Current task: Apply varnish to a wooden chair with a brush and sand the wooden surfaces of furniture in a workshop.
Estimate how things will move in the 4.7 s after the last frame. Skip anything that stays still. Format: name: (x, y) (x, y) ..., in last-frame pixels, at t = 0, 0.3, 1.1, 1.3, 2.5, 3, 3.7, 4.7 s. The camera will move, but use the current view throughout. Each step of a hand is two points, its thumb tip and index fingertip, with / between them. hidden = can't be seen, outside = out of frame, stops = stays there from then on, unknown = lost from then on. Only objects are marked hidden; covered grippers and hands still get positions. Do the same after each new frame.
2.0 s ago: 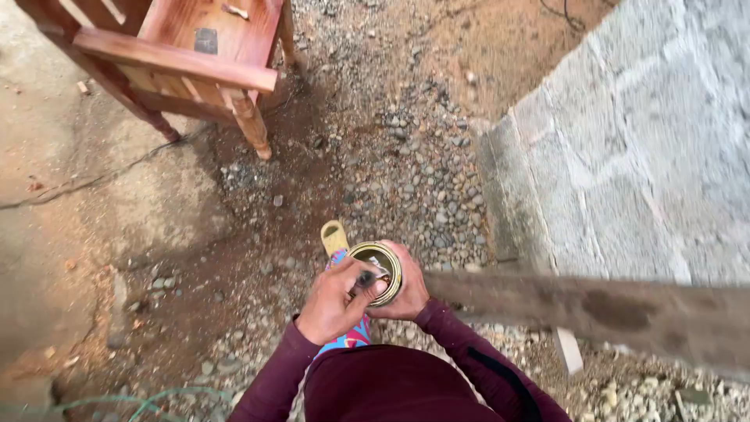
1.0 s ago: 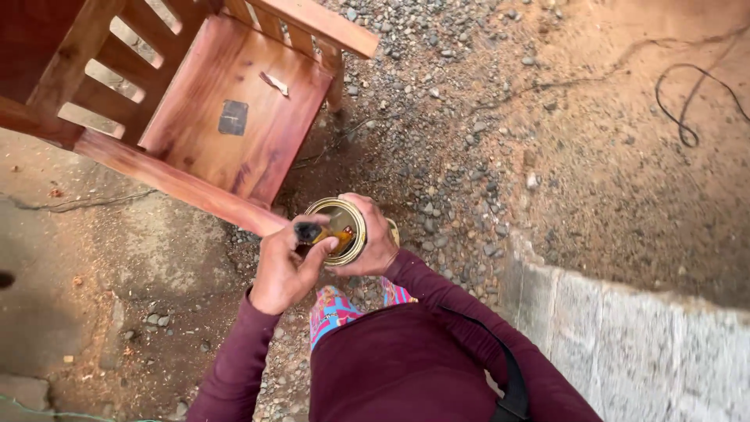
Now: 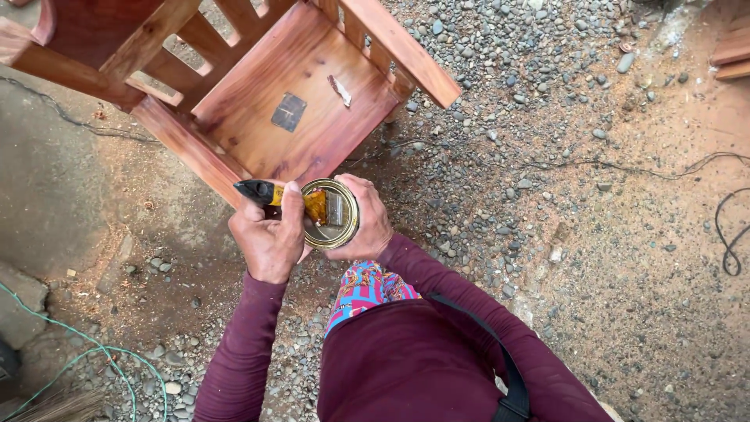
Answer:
large open varnish can: (327, 215) (303, 195) (278, 153) (288, 144) (320, 114) (320, 118) (323, 128) (321, 127)
paintbrush with yellow and black handle: (293, 200) (258, 173) (216, 163) (217, 160) (303, 101) (296, 123) (289, 105) (252, 145)
left hand: (292, 186)/(292, 193) (250, 157)/(251, 163) (207, 145)/(205, 157) (204, 146)/(201, 155) (306, 91)/(297, 94) (296, 110)/(288, 119) (295, 99)/(286, 98) (241, 130)/(237, 136)
right hand: (322, 243)/(342, 177) (299, 221)/(317, 157) (273, 186)/(288, 108) (291, 181)/(294, 99) (331, 152)/(322, 67) (330, 154)/(318, 73) (331, 162)/(320, 83) (333, 163)/(319, 83)

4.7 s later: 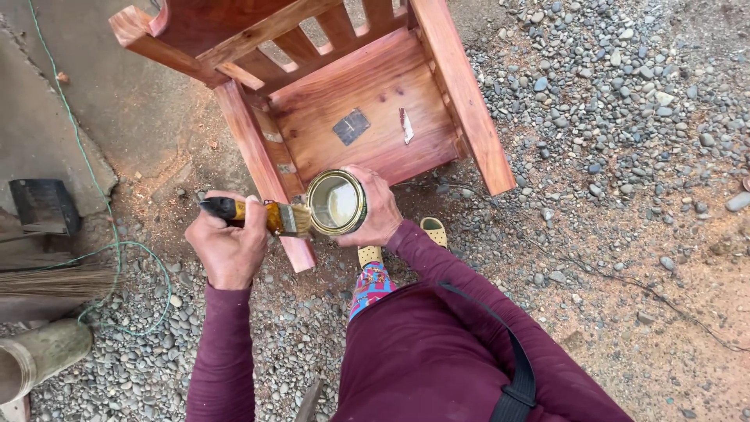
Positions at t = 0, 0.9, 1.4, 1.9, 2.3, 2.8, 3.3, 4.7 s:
large open varnish can: (336, 203) (332, 210) (341, 202) (333, 190) (331, 182) (336, 186) (339, 201) (368, 212)
paintbrush with yellow and black handle: (258, 215) (293, 197) (279, 230) (203, 228) (204, 130) (218, 105) (255, 193) (264, 184)
left hand: (254, 198)/(248, 203) (287, 184)/(284, 188) (269, 219)/(265, 226) (196, 224)/(191, 224) (209, 139)/(200, 124) (223, 114)/(221, 102) (256, 204)/(257, 191) (263, 184)/(263, 179)
right hand: (336, 234)/(348, 167) (337, 242)/(344, 172) (343, 233)/(351, 165) (328, 221)/(348, 154) (316, 212)/(350, 153) (321, 210)/(350, 159) (324, 229)/(356, 173) (356, 239)/(383, 187)

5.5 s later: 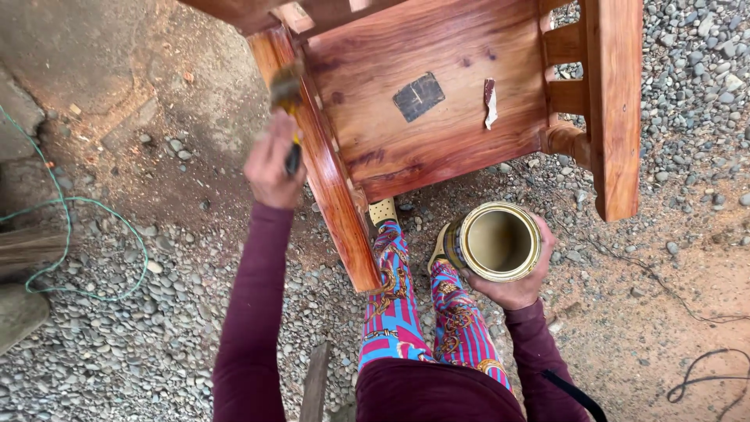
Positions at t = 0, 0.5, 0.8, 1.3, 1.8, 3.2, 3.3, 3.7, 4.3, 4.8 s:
large open varnish can: (495, 241) (493, 238) (493, 239) (504, 255) (536, 297) (547, 311) (553, 316) (575, 336) (569, 308) (544, 291)
paintbrush with yellow and black handle: (288, 117) (272, 82) (272, 79) (314, 144) (364, 293) (344, 171) (356, 206) (405, 308) (229, 101) (283, 199)
left hand: (287, 135)/(284, 114) (284, 108)/(274, 82) (279, 108)/(271, 76) (313, 157)/(321, 146) (359, 308)/(368, 292) (383, 185)/(380, 181) (394, 215)/(393, 205) (399, 317)/(410, 306) (232, 113)/(218, 99) (284, 205)/(281, 197)
right hand: (462, 270)/(532, 215) (460, 264)/(528, 211) (463, 264)/(525, 211) (474, 282)/(539, 228) (505, 325)/(568, 272) (515, 331)/(585, 292) (520, 335)/(589, 296) (544, 357)/(612, 317) (541, 326)/(621, 294) (516, 311)/(598, 271)

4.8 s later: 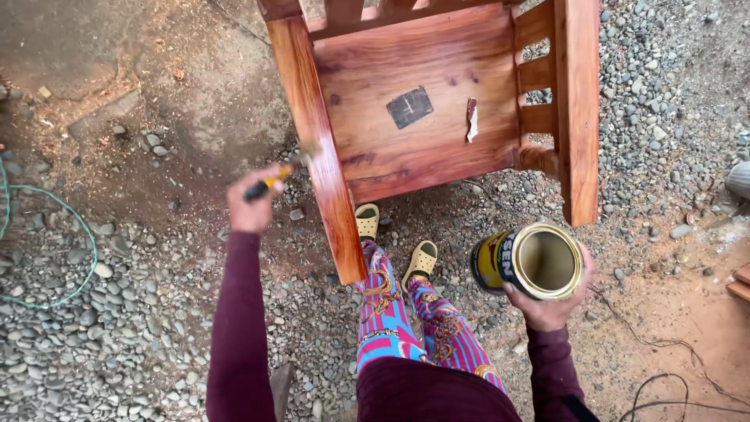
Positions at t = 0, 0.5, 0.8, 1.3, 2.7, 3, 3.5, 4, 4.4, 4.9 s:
large open varnish can: (531, 263) (549, 295) (610, 338) (638, 364) (629, 349) (629, 347) (625, 347) (624, 341) (628, 341) (633, 350)
paintbrush with yellow and black handle: (279, 175) (334, 312) (459, 231) (516, 172) (520, 188) (508, 185) (531, 171) (543, 196) (549, 198) (591, 244)
left hand: (278, 182)/(277, 172) (336, 327)/(336, 314) (442, 243)/(440, 229) (509, 174)/(505, 170) (514, 189)/(510, 186) (506, 191)/(503, 184) (527, 176)/(522, 166) (539, 198)/(539, 190) (551, 203)/(554, 197) (591, 246)/(591, 230)
right hand: (505, 283)/(578, 242) (521, 320)/(585, 271) (580, 354)/(655, 327) (620, 374)/(689, 364) (613, 360)/(680, 351) (615, 358)/(677, 347) (610, 357)/(674, 347) (610, 352)/(671, 338) (610, 353)/(673, 338) (600, 355)/(678, 353)

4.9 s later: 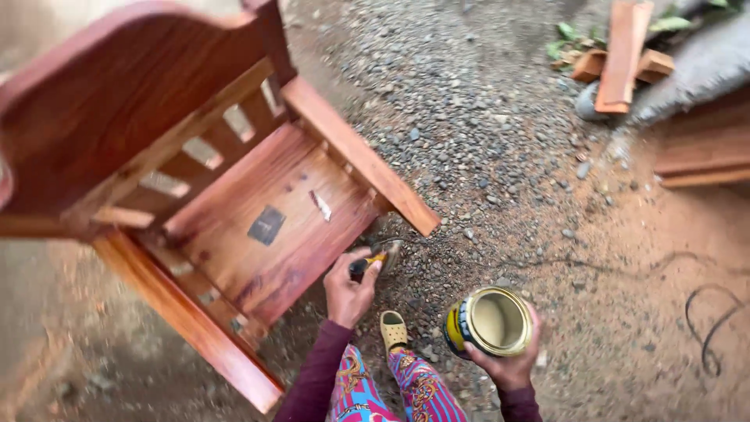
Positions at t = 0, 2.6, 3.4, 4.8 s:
large open varnish can: (490, 322) outside outside outside
paintbrush with yellow and black handle: (375, 261) outside stops
left hand: (375, 263)/(367, 251) outside outside outside
right hand: (468, 344)/(523, 301) outside outside outside

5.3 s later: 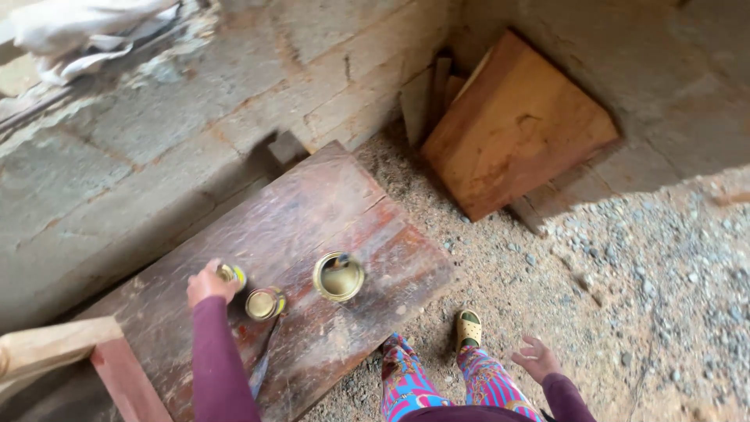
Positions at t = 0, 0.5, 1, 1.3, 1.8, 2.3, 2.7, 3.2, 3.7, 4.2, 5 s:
right hand: (508, 352)/(525, 335) (554, 369)/(547, 373) (641, 406)/(634, 410) (671, 386)/(662, 391) (735, 363)/(728, 368) outside outside outside outside outside outside

